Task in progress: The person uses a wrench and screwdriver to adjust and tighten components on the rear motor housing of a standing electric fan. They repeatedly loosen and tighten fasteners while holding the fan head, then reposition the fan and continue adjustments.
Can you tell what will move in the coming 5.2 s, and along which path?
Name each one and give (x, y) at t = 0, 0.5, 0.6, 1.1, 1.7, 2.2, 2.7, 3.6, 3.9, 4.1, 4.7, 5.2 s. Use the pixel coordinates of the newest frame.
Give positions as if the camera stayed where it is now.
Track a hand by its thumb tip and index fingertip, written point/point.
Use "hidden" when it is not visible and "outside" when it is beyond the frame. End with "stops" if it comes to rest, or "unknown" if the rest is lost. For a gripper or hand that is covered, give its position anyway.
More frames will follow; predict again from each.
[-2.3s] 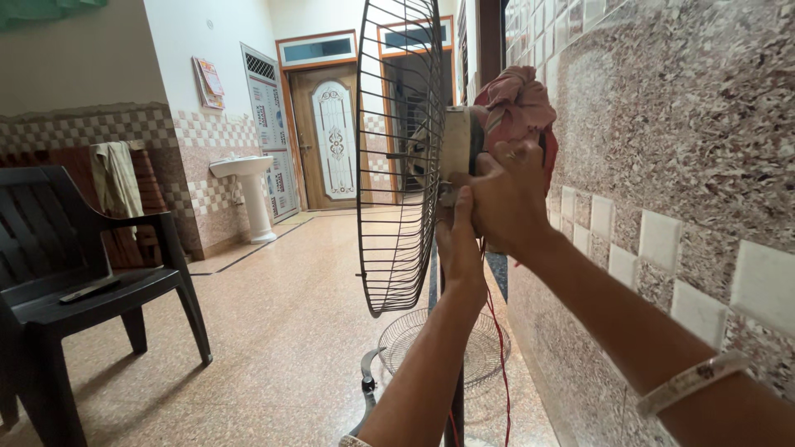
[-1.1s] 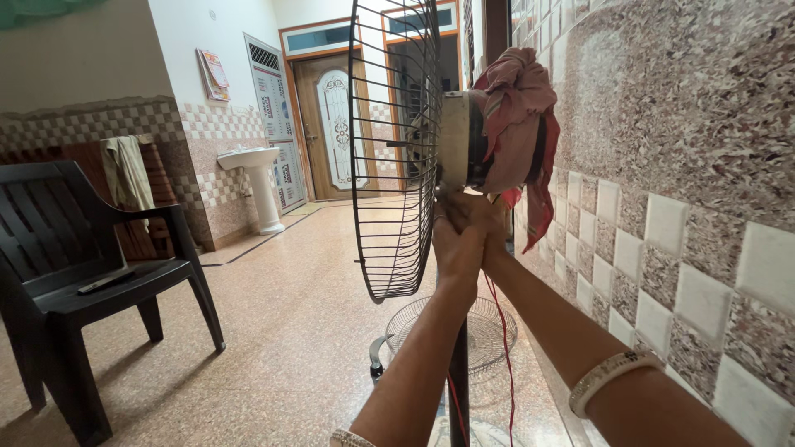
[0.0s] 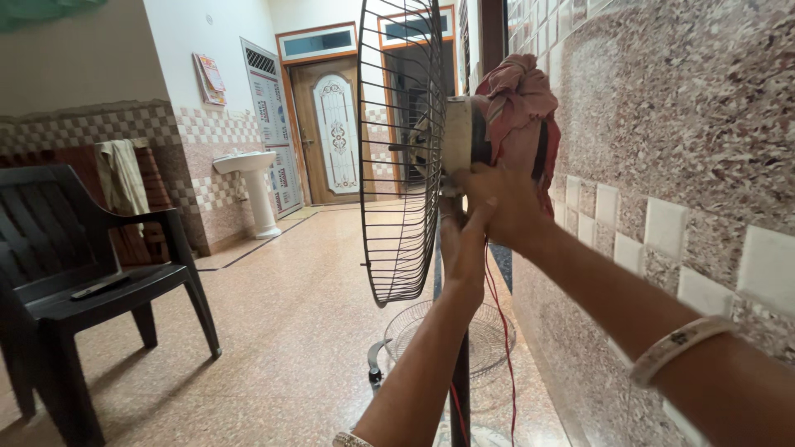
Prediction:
left hand: (490, 202)/(462, 181) (499, 208)/(468, 193) (499, 198)/(465, 187) (474, 180)/(457, 205) (482, 193)/(456, 196) (487, 185)/(460, 180) (473, 181)/(462, 190) (477, 183)/(456, 176) (473, 182)/(459, 176) (476, 185)/(453, 174) (484, 195)/(453, 190) (476, 171)/(465, 176)
right hand: (466, 210)/(459, 189) (466, 213)/(459, 192) (469, 207)/(463, 187) (464, 187)/(465, 182) (461, 217)/(460, 206) (477, 191)/(478, 188) (467, 177)/(472, 177) (465, 185)/(461, 176) (467, 185)/(466, 174) (468, 191)/(468, 185) (462, 191)/(442, 189) (475, 185)/(479, 184)

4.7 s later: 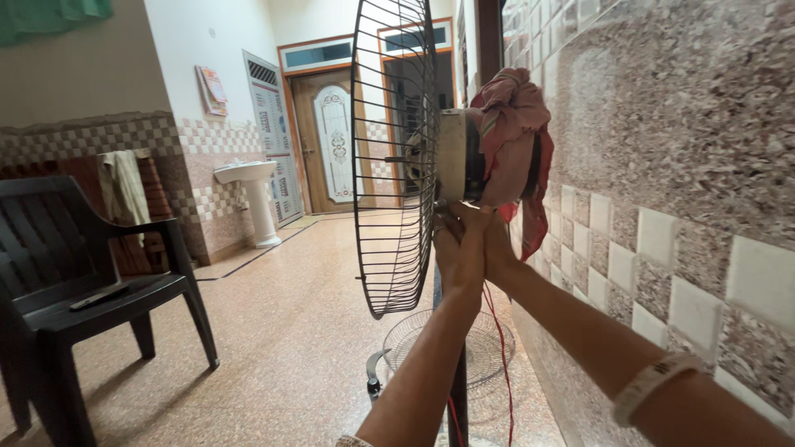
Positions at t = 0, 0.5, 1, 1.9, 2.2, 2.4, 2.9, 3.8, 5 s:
left hand: (482, 211)/(452, 206) (473, 188)/(463, 193) (469, 193)/(460, 189) (499, 225)/(468, 216) (500, 206)/(463, 199) (490, 196)/(474, 211) (480, 202)/(468, 203) (496, 210)/(466, 200) (497, 224)/(447, 209)
right hand: (461, 207)/(442, 205) (473, 201)/(476, 200) (460, 204)/(466, 198) (449, 219)/(445, 214) (467, 208)/(465, 197) (474, 204)/(482, 206) (469, 208)/(475, 207) (464, 214)/(460, 207) (456, 212)/(431, 211)

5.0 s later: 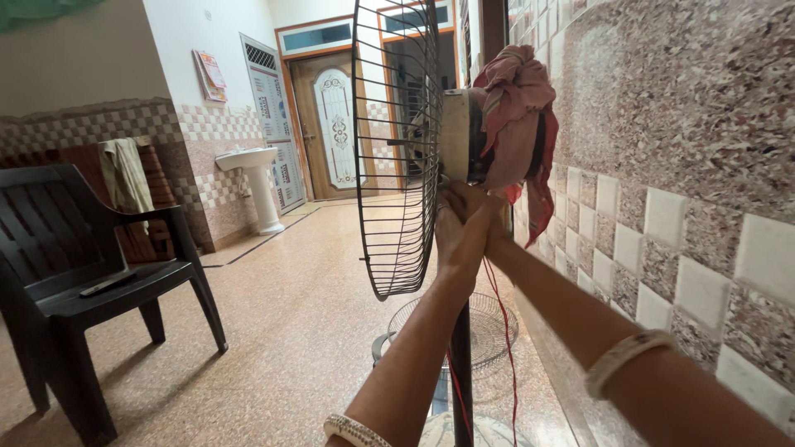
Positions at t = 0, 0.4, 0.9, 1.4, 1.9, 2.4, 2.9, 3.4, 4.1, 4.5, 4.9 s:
left hand: (498, 197)/(447, 183) (495, 180)/(471, 174) (474, 169)/(469, 184) (469, 184)/(446, 172) (473, 188)/(451, 179) (487, 188)/(452, 191) (482, 182)/(462, 174) (470, 182)/(454, 185) (486, 188)/(453, 193) (479, 182)/(465, 181) (480, 183)/(456, 174)
right hand: (456, 187)/(431, 187) (473, 180)/(476, 178) (464, 179)/(479, 170) (464, 177)/(454, 176) (476, 174)/(467, 175) (456, 197)/(447, 193) (460, 180)/(470, 178) (464, 175)/(464, 173) (462, 189)/(451, 192) (463, 186)/(464, 181) (451, 186)/(454, 184)

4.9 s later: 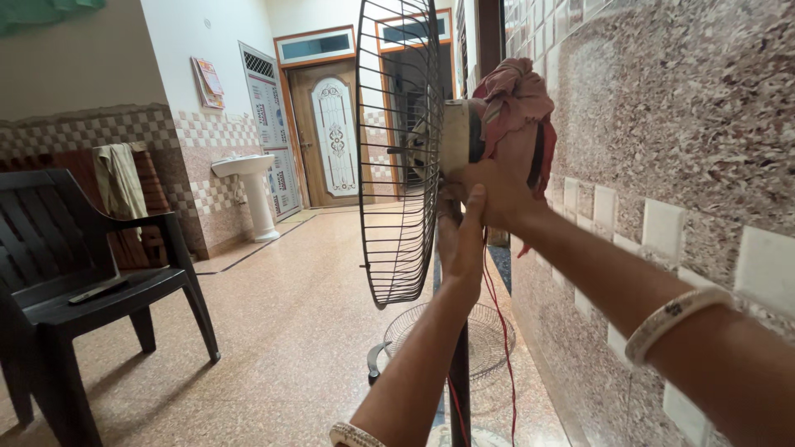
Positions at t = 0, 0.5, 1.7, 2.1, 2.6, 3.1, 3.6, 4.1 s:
small metal wrench: (448, 183) (463, 192) hidden (459, 196) stops
left hand: (478, 192)/(455, 184) (489, 193)/(467, 194) (484, 198)/(460, 183) (480, 203)/(460, 192) (498, 209)/(463, 199) (483, 187)/(466, 196) (466, 185)/(448, 188) (480, 195)/(463, 190)
right hand: (450, 194)/(453, 193) (470, 213)/(462, 189) (476, 183)/(467, 177) (465, 209)/(457, 196) (472, 221)/(478, 221) (478, 192)/(486, 187) (476, 184)/(478, 174) (470, 208)/(469, 200)

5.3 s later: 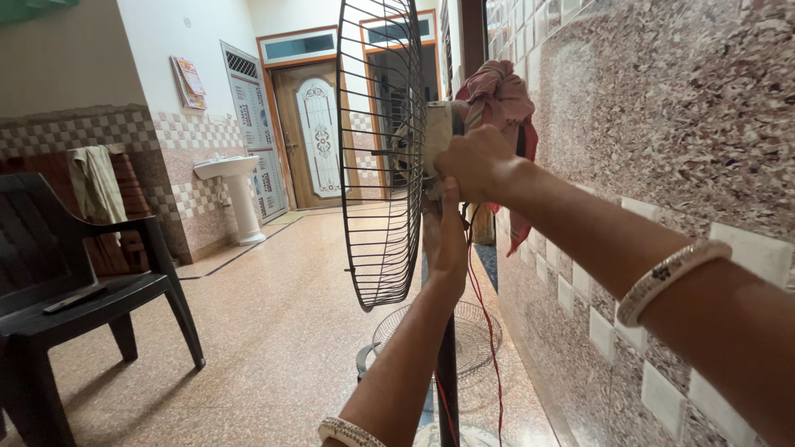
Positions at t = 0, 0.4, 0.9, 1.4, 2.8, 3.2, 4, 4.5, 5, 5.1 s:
small metal wrench: hidden (430, 192) (446, 183) hidden (441, 181) (438, 188) (434, 200) (445, 191) hidden hidden
left hand: (451, 184)/(436, 189) (466, 188)/(425, 184) (481, 190)/(452, 184) (470, 184)/(449, 184) (475, 193)/(450, 200) (459, 184)/(443, 190) (472, 192)/(431, 194) (471, 197)/(442, 196) (466, 190)/(446, 192) (467, 187)/(445, 193)
right hand: (457, 182)/(459, 180) (446, 207)/(444, 204) (456, 192)/(465, 194) (457, 181)/(463, 181) (456, 192)/(463, 188) (461, 182)/(467, 177) (453, 201)/(438, 198) (456, 209)/(464, 206) (455, 186)/(468, 183) (455, 187)/(468, 181)

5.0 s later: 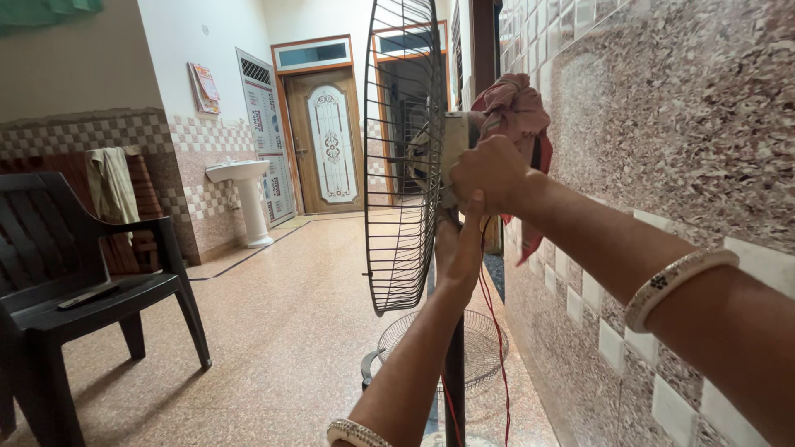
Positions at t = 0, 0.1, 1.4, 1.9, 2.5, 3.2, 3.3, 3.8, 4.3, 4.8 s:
left hand: (480, 197)/(460, 199) (481, 194)/(458, 200) (487, 202)/(468, 210) (472, 200)/(467, 203) (468, 197)/(461, 200) (467, 199)/(454, 197) (471, 201)/(455, 205) (477, 202)/(457, 199) (464, 202)/(469, 204) (490, 228)/(467, 211)
right hand: (469, 193)/(482, 190) (469, 194)/(482, 188) (461, 217)/(458, 212) (471, 196)/(484, 195) (475, 190)/(488, 187) (463, 216)/(465, 206) (455, 220)/(456, 212) (468, 224)/(475, 222) (468, 178)/(469, 181) (460, 176)/(466, 173)

